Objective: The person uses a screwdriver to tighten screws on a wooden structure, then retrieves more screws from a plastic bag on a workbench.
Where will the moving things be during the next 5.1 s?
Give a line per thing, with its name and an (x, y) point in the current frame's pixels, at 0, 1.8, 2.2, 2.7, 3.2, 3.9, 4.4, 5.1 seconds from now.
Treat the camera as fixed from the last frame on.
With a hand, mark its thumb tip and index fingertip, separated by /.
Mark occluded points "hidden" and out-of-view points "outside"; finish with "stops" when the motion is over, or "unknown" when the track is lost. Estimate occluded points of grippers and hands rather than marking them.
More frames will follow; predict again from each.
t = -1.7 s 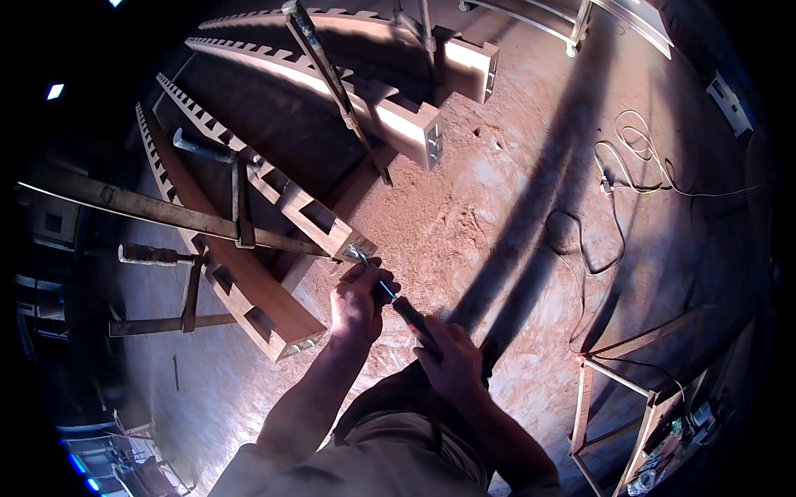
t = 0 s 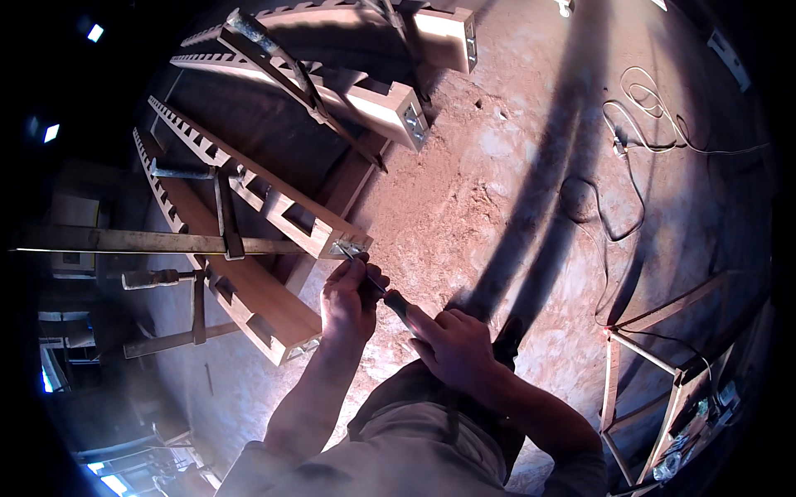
screwdriver with dark handle: (394, 301) (394, 297) (399, 297) (393, 297) (394, 301) (396, 304) (399, 301) (547, 373)
left hand: (355, 262)/(367, 258) (353, 262)/(367, 257) (354, 262)/(367, 257) (353, 262)/(365, 259) (352, 261)/(366, 259) (359, 274)/(377, 273) (363, 272)/(375, 270) (531, 338)/(526, 330)
right hand: (426, 325)/(414, 313) (433, 310)/(406, 305) (421, 325)/(416, 306) (417, 321)/(413, 305) (414, 318)/(400, 299) (413, 334)/(402, 299) (415, 321)/(407, 292) (552, 402)/(552, 385)

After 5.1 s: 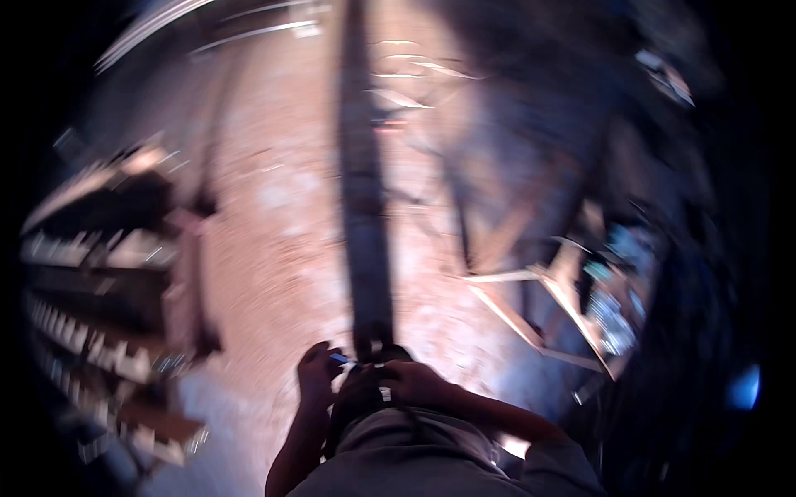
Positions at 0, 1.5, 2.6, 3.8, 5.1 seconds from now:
screwdriver with dark handle: (363, 365) (587, 413) (582, 410) (552, 357) (300, 374)
left hand: (326, 349)/(326, 343) (599, 329)/(599, 324) (596, 323)/(595, 323) (520, 326)/(525, 315) (236, 378)/(239, 372)
right hand: (382, 385)/(377, 371) (587, 418)/(579, 416) (581, 416)/(573, 419) (553, 376)/(545, 371) (325, 377)/(306, 369)

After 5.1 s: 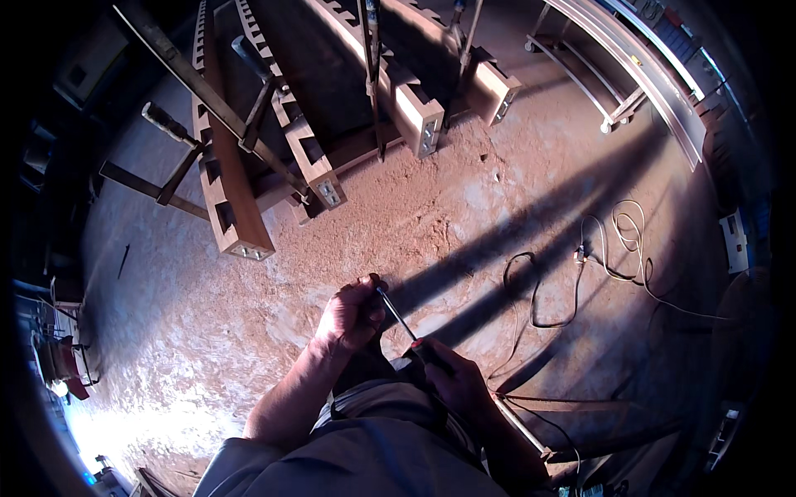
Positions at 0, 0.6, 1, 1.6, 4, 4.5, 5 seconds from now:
screwdriver with dark handle: (418, 344) (371, 280) (362, 260) (359, 259) (363, 252) (360, 253) (356, 256)
small metal screw: (374, 285) (347, 227) (336, 205) (336, 202) stops
left hand: (366, 280)/(373, 280) (340, 222)/(348, 227) (333, 206)/(338, 207) (333, 208)/(342, 208) (342, 218)/(350, 220) stops
right hand: (430, 368)/(424, 346) (377, 299)/(373, 282) (366, 279)/(364, 259) (375, 265)/(356, 262) (373, 279)/(375, 267) (389, 277)/(369, 271) (388, 273)/(365, 278)

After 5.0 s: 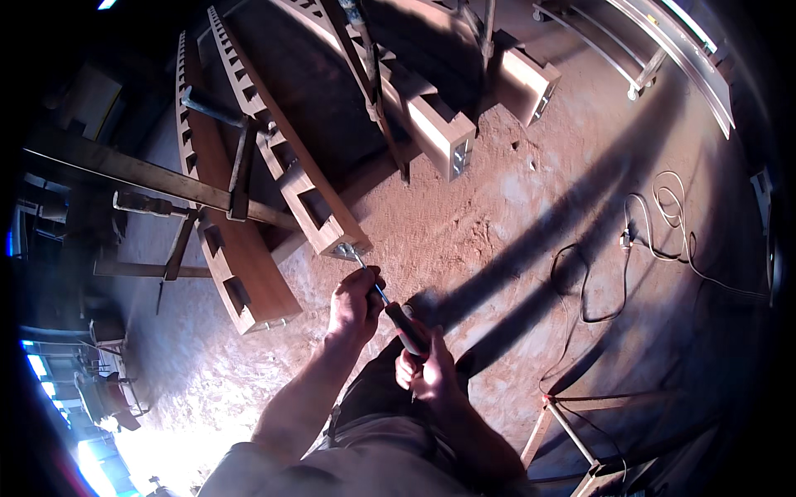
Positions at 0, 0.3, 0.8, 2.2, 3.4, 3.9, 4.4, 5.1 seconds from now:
right hand: (430, 325)/(405, 332) (435, 333)/(405, 338) (414, 339)/(408, 325) (403, 345)/(408, 322) (408, 332)/(396, 326) (414, 339)/(413, 317) (402, 337)/(401, 320) (394, 339)/(398, 302)

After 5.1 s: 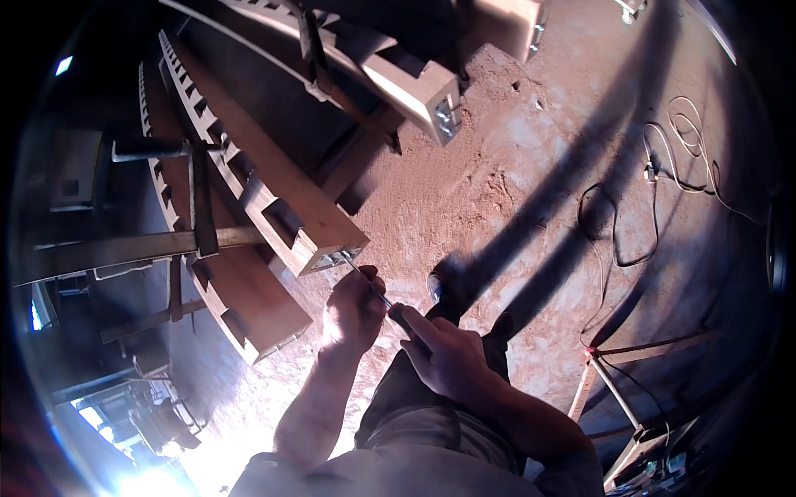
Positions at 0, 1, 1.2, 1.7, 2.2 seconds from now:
screwdriver with dark handle: (396, 311) (394, 313) (394, 306) (391, 310) (445, 368)
left hand: (363, 277)/(368, 275) (356, 273)/(372, 266) (356, 271)/(372, 264) (358, 270)/(374, 266) (370, 311)/(375, 299)
right hand: (405, 345)/(401, 305) (406, 333)/(399, 309) (409, 331)/(403, 302) (402, 328)/(395, 307) (460, 394)/(452, 364)

